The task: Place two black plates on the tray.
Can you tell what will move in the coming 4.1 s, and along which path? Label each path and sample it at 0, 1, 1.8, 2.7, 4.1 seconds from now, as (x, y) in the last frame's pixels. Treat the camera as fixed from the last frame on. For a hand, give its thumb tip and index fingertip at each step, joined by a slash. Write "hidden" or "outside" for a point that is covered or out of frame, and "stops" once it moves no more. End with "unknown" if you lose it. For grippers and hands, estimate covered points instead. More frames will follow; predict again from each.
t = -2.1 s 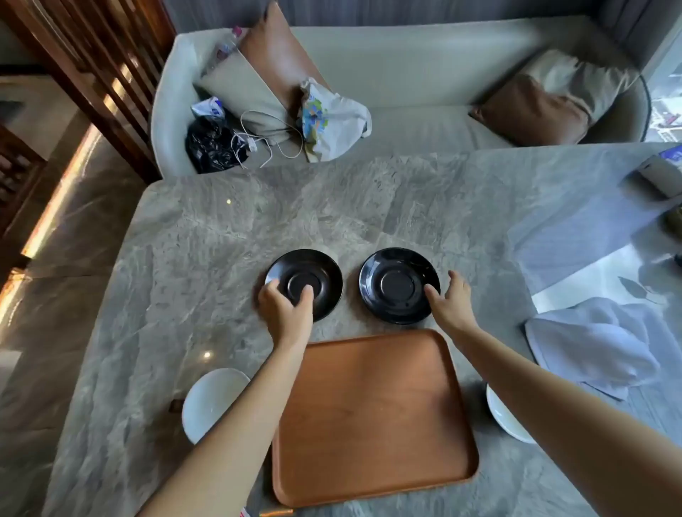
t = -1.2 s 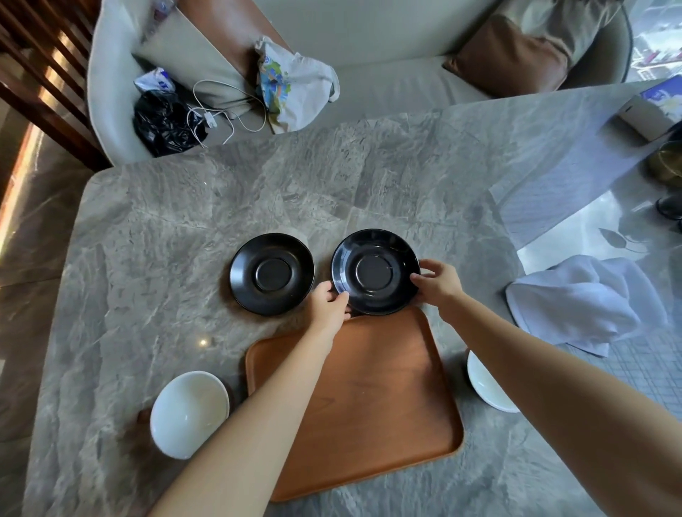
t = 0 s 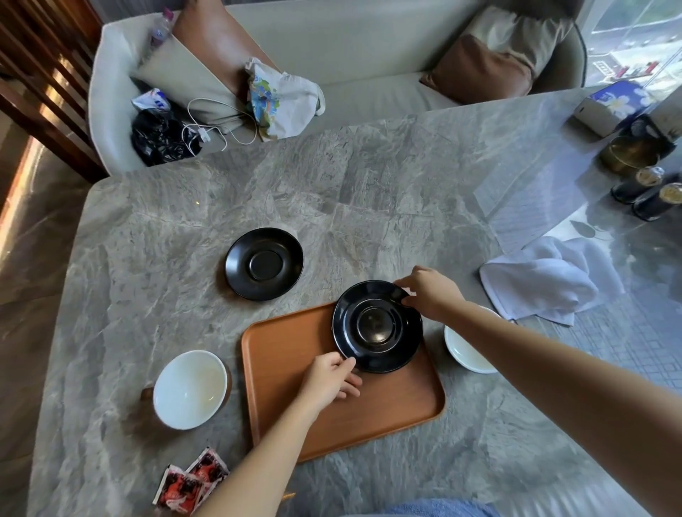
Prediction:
matte black plate: (264, 263) (264, 263) (265, 264) (274, 324) (283, 355)
left hand: (353, 357)/(356, 371) (301, 312)/(305, 327) (243, 295)/(239, 290) (270, 365)/(276, 361) (282, 391)/(305, 408)
right hand: (403, 299)/(386, 285) (390, 266)/(387, 268) (298, 275)/(300, 271) (308, 292)/(294, 287) (302, 313)/(297, 306)

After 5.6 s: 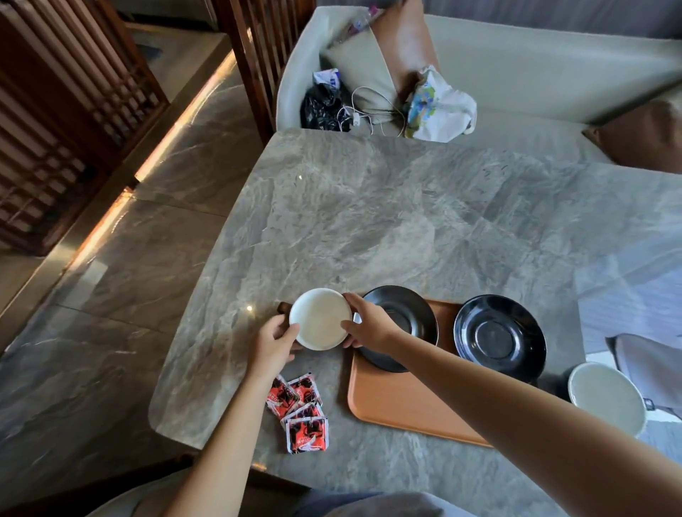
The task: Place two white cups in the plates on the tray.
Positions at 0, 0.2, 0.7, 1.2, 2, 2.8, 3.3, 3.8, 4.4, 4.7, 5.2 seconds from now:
white cup with brown exterior: (321, 319) (320, 319) (324, 320) (323, 319) (326, 322) (357, 314) (395, 319) (397, 318) (398, 317) (404, 321) (404, 321)
white cup with black exterior: (606, 400) (606, 400) (606, 400) (598, 396) (616, 414) (580, 350) (512, 333) stops
left hand: (295, 324)/(291, 316) (276, 324)/(273, 307) (289, 335)/(289, 326) (312, 354)/(312, 363) (321, 350)/(330, 369) (328, 326)/(327, 345) (362, 315)/(352, 336) (367, 312)/(353, 333) (372, 310)/(351, 306) (379, 319)/(361, 298) (429, 322)/(416, 271)
right hand: (345, 321)/(340, 296) (357, 318)/(352, 294) (491, 339)/(479, 316) (606, 397)/(618, 385) (593, 422)/(579, 454) (580, 382)/(583, 405) (537, 346)/(530, 356) (528, 340)/(533, 358) (527, 329)/(534, 338) (542, 335)/(550, 324) (518, 356)/(537, 311)

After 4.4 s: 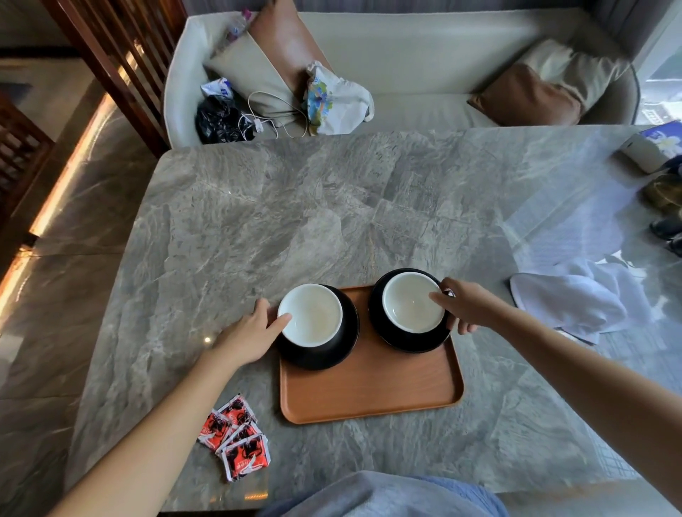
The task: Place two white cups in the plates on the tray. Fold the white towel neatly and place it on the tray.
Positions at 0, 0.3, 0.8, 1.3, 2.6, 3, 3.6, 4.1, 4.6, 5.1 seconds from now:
white towel: (579, 301) (579, 301) (579, 301) (579, 301) (591, 315) (576, 313) (622, 214) (600, 266) (589, 345) (574, 343)
left hand: (287, 314)/(267, 315) (297, 321)/(278, 304) (336, 312)/(312, 267) (460, 328)/(447, 271) (552, 330)/(545, 329) (529, 286)/(533, 288) (533, 168)/(549, 158) (519, 249)/(533, 257) (515, 327)/(517, 329) (500, 325)/(499, 327)
right hand: (431, 293)/(439, 298) (441, 295)/(448, 283) (418, 321)/(425, 275) (485, 337)/(496, 289) (589, 334)/(593, 330) (610, 305)/(615, 300) outside outside/(674, 248) (670, 336)/(652, 337) (655, 319)/(637, 326)

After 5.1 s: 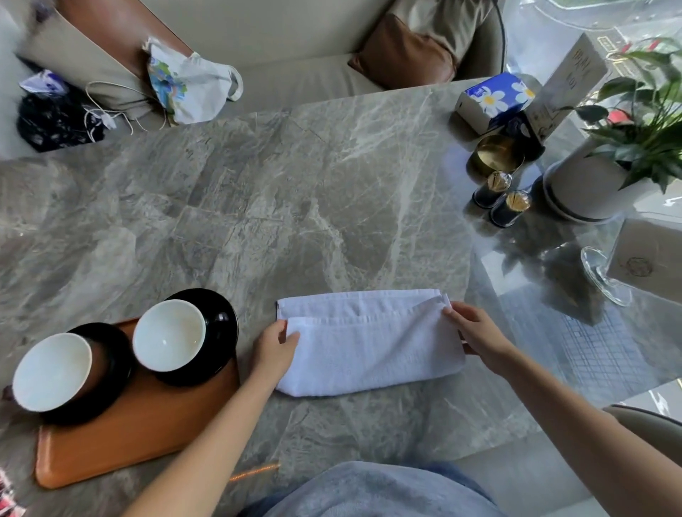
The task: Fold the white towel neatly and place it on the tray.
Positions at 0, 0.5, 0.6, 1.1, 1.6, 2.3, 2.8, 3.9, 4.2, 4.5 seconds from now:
white towel: (369, 342) (364, 331) (365, 332) (365, 335) (362, 335) (362, 335) (362, 335) (340, 343) (339, 343) (338, 330)
left hand: (296, 334)/(297, 337) (279, 307)/(275, 323) (279, 309)/(273, 323) (282, 351)/(281, 352) (310, 351)/(305, 315) (310, 352)/(288, 320) (347, 383)/(353, 347) (321, 363)/(301, 304) (336, 392)/(333, 335) (330, 408)/(327, 334)
right hand: (443, 306)/(432, 314) (442, 293)/(442, 310) (441, 291)/(435, 306) (440, 326)/(446, 325) (406, 331)/(408, 304) (420, 340)/(421, 305) (382, 327)/(361, 311) (369, 358)/(361, 298) (364, 388)/(346, 347) (376, 391)/(350, 337)

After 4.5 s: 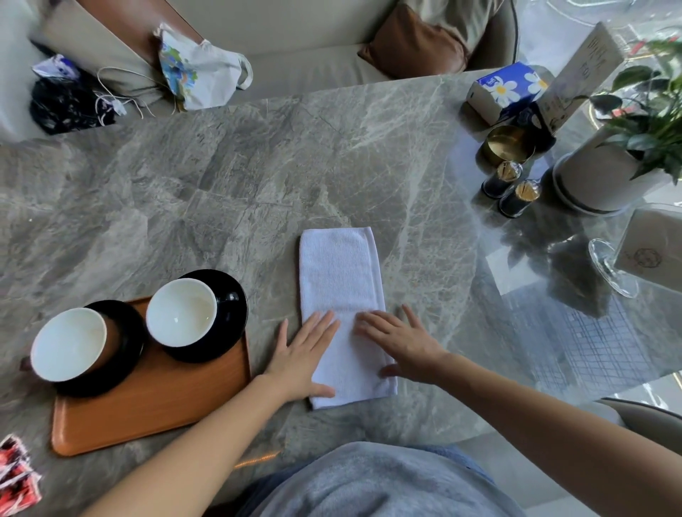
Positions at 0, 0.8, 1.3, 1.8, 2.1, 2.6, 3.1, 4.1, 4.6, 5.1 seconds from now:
white towel: (345, 314) (343, 293) (341, 279) (354, 362) (347, 361) (345, 363) (338, 351) (344, 328) (346, 329) (354, 334)
left hand: (336, 389)/(334, 317) (320, 377)/(325, 370) (314, 326)/(307, 337) (317, 336)/(316, 341) (301, 339)/(298, 343) (316, 372)/(304, 339) (345, 369)/(319, 325) (350, 378)/(346, 350) (336, 407)/(341, 376) (321, 342)/(320, 342)
right hand: (382, 374)/(357, 321) (392, 361)/(382, 354) (386, 319)/(378, 309) (384, 322)/(375, 317) (359, 307)/(355, 306) (344, 325)/(338, 299) (341, 351)/(339, 312) (365, 344)/(361, 326) (390, 359)/(380, 347) (396, 323)/(386, 317)

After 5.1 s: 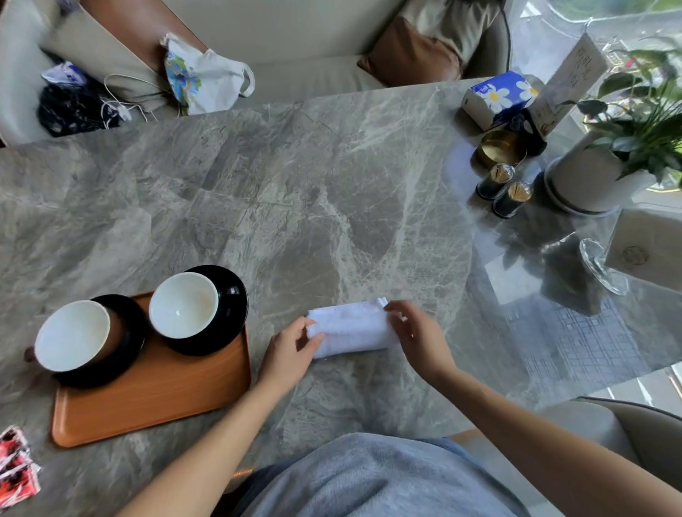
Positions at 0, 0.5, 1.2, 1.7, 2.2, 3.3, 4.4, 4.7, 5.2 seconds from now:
left hand: (320, 335)/(318, 335) (311, 316)/(309, 319) (312, 330)/(312, 320) (337, 341)/(333, 307) (336, 343)/(329, 312) (323, 325)/(313, 325) (342, 313)/(337, 301) (330, 323)/(317, 330) (340, 303)/(337, 290)
right hand: (393, 316)/(383, 310) (378, 294)/(370, 293) (375, 302)/(376, 298) (356, 318)/(348, 291) (357, 327)/(361, 291) (377, 318)/(373, 310) (382, 310)/(377, 300) stops

